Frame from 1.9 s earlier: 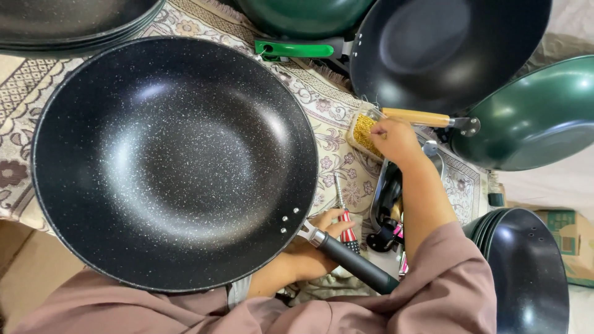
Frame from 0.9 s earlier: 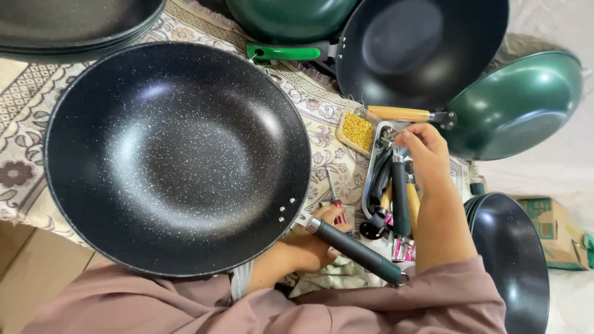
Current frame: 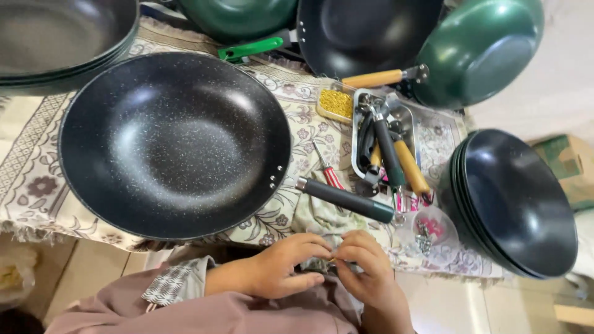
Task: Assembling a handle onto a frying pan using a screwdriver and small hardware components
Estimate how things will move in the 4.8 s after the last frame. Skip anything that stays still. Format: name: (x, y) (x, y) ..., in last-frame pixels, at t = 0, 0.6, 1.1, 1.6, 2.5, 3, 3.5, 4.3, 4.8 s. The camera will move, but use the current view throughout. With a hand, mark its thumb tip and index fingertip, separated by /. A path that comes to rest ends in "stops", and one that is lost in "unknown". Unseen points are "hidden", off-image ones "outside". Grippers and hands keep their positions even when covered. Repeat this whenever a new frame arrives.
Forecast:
small gold chain: (332, 259) (341, 285) (349, 271) (347, 269) (337, 270) (342, 280) (373, 280) (435, 225) (419, 208)
left hand: (317, 279)/(329, 256) (332, 292)/(334, 289) (350, 282)/(350, 280) (348, 279)/(348, 276) (333, 255)/(334, 253) (350, 285)/(351, 277) (373, 282)/(374, 276) (398, 216)/(397, 223) (401, 218)/(400, 225)
right hand: (337, 263)/(336, 257) (347, 288)/(350, 279) (341, 279)/(345, 273) (345, 289)/(342, 282) (342, 290)/(338, 282) (339, 293)/(339, 276) (381, 289)/(373, 283) (443, 226)/(440, 221) (434, 215)/(431, 209)

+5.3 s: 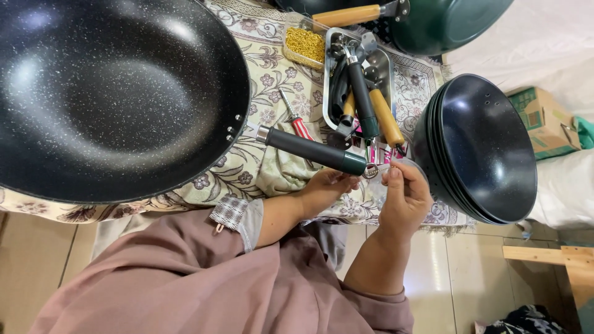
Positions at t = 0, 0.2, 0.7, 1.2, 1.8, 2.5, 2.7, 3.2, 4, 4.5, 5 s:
small gold chain: (381, 164) (377, 164) (367, 171) (365, 181) (372, 190) (395, 227) (396, 229) (394, 231) (351, 225) (335, 216) (334, 221)
black and green label tag with white back: hidden hidden hidden hidden hidden hidden hidden (361, 203) (329, 226) (323, 226) (319, 226)
left hand: (358, 177)/(359, 183) (356, 177)/(358, 183) (358, 178)/(359, 177) (352, 187)/(354, 181) (353, 192)/(356, 184) (362, 186)/(359, 183) (370, 171)/(360, 184) (364, 208)/(358, 210) (320, 224)/(325, 220) (332, 239)/(330, 215) (315, 232)/(323, 210)
right hand: (395, 169)/(394, 162) (387, 169)/(386, 164) (370, 180)/(377, 170) (372, 191)/(371, 185) (379, 201)/(377, 198) (413, 237)/(409, 236) (413, 239)/(409, 238) (409, 235)/(403, 233) (351, 235)/(350, 225) (336, 221)/(338, 220) (355, 228)/(348, 224)

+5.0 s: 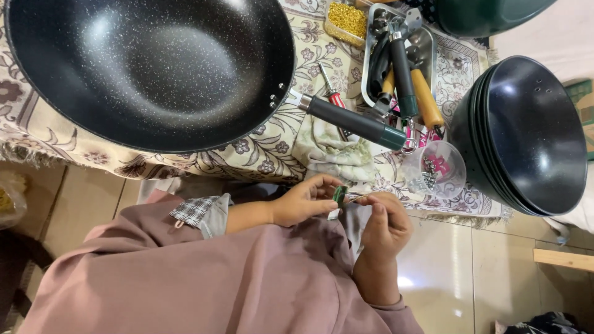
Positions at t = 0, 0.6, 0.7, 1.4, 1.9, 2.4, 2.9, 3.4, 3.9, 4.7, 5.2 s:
left hand: (332, 207)/(342, 186) (329, 200)/(341, 189) (329, 200)/(341, 190) (327, 198)/(342, 191) (324, 196)/(340, 189) (322, 199)/(338, 193) (323, 201)/(338, 189) (327, 200)/(340, 185) (328, 211)/(337, 189) (329, 195)/(344, 189) (351, 189)/(362, 186)
right hand: (374, 204)/(368, 199) (386, 212)/(373, 204) (385, 213)/(373, 204) (380, 211)/(368, 204) (377, 209)/(366, 204) (373, 209)/(362, 201) (364, 207)/(356, 201) (347, 203)/(347, 195) (338, 201)/(341, 192) (359, 207)/(348, 205) (349, 214)/(350, 211)

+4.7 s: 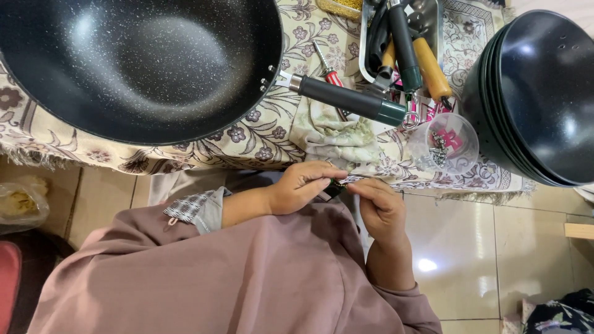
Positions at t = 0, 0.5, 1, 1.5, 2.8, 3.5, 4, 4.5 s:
black speckled frying pan: (135, 41) (135, 41) (135, 41) (135, 41) (130, 14) (115, 13) (114, 15) (107, 14)
small gold chain: hidden hidden hidden hidden (405, 110) (402, 116) (403, 119) (393, 122)
black and green label tag with white back: (335, 187) (342, 187) (370, 177) hidden hidden hidden hidden hidden
left hand: (328, 179)/(343, 173) (349, 172)/(360, 168) (367, 167)/(392, 139) (386, 150)/(405, 149) (428, 96)/(421, 95) (411, 109)/(418, 102) (414, 113)/(416, 105) (407, 114)/(407, 112)
right hand: (360, 190)/(348, 188) (350, 198)/(349, 195) (379, 170)/(380, 161) (387, 147)/(384, 147) (394, 113)/(391, 115) (387, 115)/(388, 115) (387, 118)/(388, 118) (381, 123)/(381, 122)

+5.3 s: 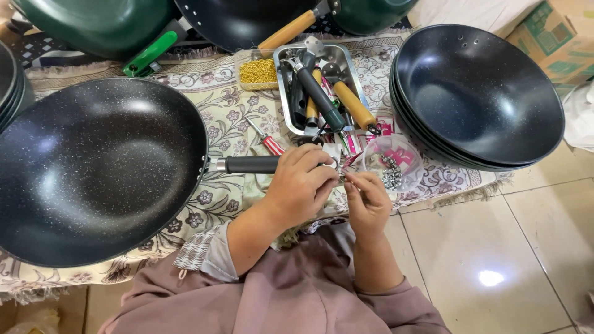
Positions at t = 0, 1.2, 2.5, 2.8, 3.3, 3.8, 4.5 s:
small gold chain: (343, 176) (345, 189) (340, 190) (341, 191) (343, 194) (342, 197) (343, 203)
left hand: (339, 177)/(336, 176) (343, 183)/(340, 181) (340, 187)/(337, 186) (339, 189)/(336, 188) (341, 192)/(340, 190) (340, 194)/(336, 194) (341, 202)/(339, 201)
right hand: (344, 185)/(346, 175) (342, 193)/(346, 184) (338, 187)/(335, 187) (338, 192)/(341, 187) (344, 196)/(344, 192) (343, 202)/(345, 199) (344, 207)/(343, 206)

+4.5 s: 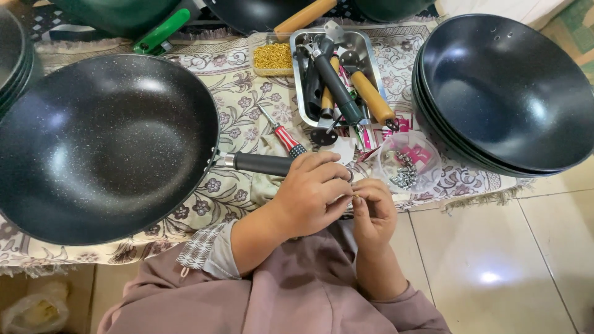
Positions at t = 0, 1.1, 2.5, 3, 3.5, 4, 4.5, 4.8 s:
left hand: (352, 193)/(351, 191) (351, 196)/(348, 194) (347, 196)/(340, 195) stops

